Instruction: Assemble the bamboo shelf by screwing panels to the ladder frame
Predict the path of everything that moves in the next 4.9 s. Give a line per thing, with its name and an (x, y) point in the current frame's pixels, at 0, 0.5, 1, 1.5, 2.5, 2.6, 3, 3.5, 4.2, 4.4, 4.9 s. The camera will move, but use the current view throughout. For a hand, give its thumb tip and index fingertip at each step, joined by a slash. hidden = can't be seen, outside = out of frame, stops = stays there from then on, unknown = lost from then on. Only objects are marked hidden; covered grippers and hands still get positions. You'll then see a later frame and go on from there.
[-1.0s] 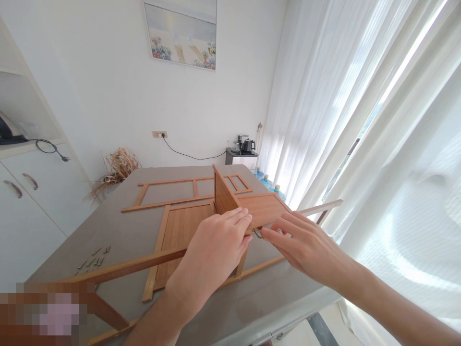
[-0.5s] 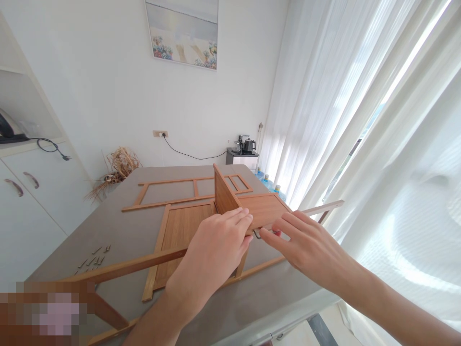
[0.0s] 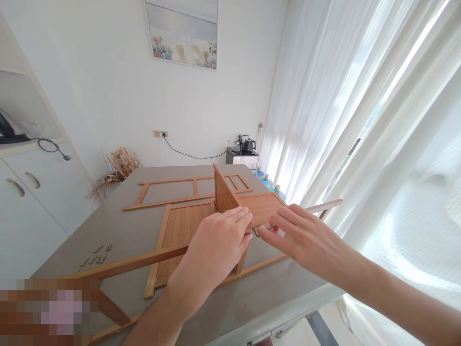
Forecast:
right hand: (280, 230)/(273, 238) (277, 229)/(269, 237) (280, 229)/(269, 238) (278, 230)/(268, 237) (274, 235)/(270, 240) (273, 236)/(270, 240) (271, 238)/(268, 244) (271, 243)/(276, 252) (273, 241)/(272, 247) stops

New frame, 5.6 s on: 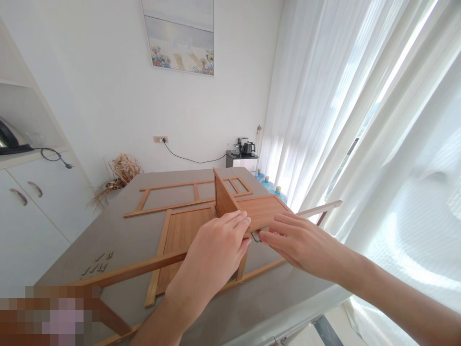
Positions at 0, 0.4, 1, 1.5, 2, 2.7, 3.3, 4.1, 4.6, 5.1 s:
right hand: (272, 240)/(273, 249) (272, 240)/(272, 248) (283, 235)/(275, 248) (271, 241)/(276, 251) (272, 243)/(271, 249) (272, 241)/(272, 249) (271, 245)/(271, 252) stops

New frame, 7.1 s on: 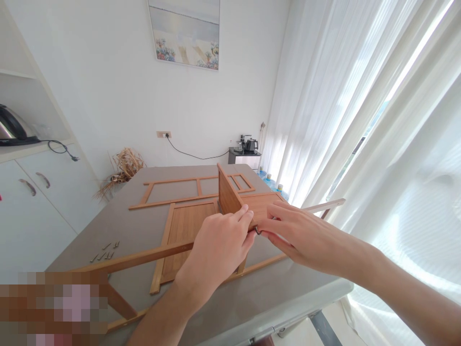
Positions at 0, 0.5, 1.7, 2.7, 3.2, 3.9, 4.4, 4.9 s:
small metal hex key: (258, 231) (257, 229) (263, 259) (247, 268) (247, 268) hidden hidden hidden
bamboo ladder frame: (161, 252) (161, 251) (200, 240) (195, 233) (195, 235) (194, 231) (194, 231) (196, 239)
bamboo shelf panel: (228, 191) (227, 191) (238, 209) (231, 206) stops
bamboo shelf panel: (190, 231) (190, 231) (190, 231) (190, 231) (190, 231) (190, 235) (183, 242) (184, 242)
left hand: (250, 230)/(252, 218) (250, 230)/(252, 217) (189, 303)/(188, 326) (238, 281)/(238, 275) (240, 280)/(237, 277) (236, 288)/(231, 260) (235, 285)/(225, 261) (242, 280)/(236, 278)
right hand: (270, 232)/(270, 242) (268, 233)/(265, 242) (269, 265)/(264, 264) (253, 265)/(248, 270) (252, 267)/(249, 272) (252, 271)/(247, 275) (252, 271)/(246, 274) (252, 267)/(246, 270)

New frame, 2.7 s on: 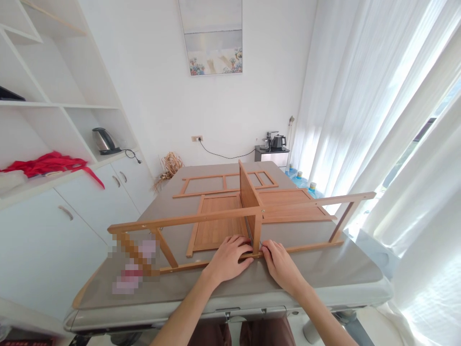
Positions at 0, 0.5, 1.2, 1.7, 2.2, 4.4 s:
bamboo ladder frame: (218, 215) (217, 217) (217, 214) (217, 214) (218, 220) (248, 222)
left hand: (252, 258)/(253, 254) (254, 258)/(252, 256) (251, 264)/(248, 242) (250, 261)/(243, 243) (257, 259)/(251, 257) (250, 249)/(252, 241)

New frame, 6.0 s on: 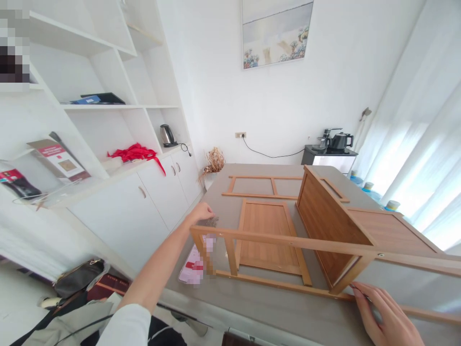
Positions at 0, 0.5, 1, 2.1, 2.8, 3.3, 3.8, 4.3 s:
small metal hex key: (352, 286) (354, 280) (368, 284) (347, 319) (346, 318) (348, 329) outside outside
small metal screw: (214, 216) (205, 201) hidden (340, 306) (340, 308) (341, 322) (363, 335) (366, 324)
left hand: (216, 217)/(212, 217) (206, 204)/(203, 205) (307, 342)/outside (338, 302)/(333, 299) (339, 304)/(332, 302) (343, 315)/(335, 307) (369, 338)/(361, 338) (367, 328)/(368, 325)
right hand: (356, 298)/(352, 288) (366, 294)/(357, 285) (376, 296)/(363, 287) (355, 327)/(346, 321) (356, 328)/(346, 324) (358, 335)/(348, 333) outside/(359, 332) (381, 334)/(356, 325)

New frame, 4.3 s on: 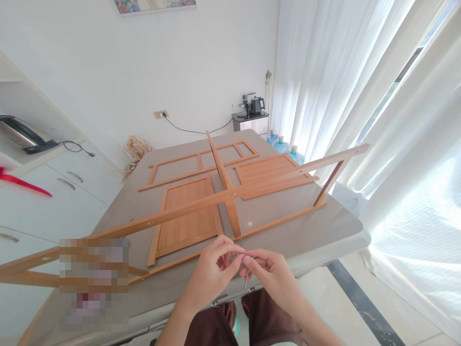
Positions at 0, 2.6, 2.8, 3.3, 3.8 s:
small metal hex key: (246, 279) hidden (254, 233) (246, 246) (242, 243)
bamboo ladder frame: (176, 212) (192, 230) (181, 224) (168, 216) (169, 215)
small metal screw: (243, 255) (235, 228) (257, 223) hidden hidden
left hand: (242, 258)/(246, 254) (230, 235)/(235, 230) (232, 238)/(235, 232) (234, 242)/(237, 238) (234, 244)/(237, 239)
right hand: (246, 259)/(238, 260) (251, 236)/(242, 231) (259, 227)/(253, 224) (252, 249)/(248, 250) (247, 247)/(250, 256)

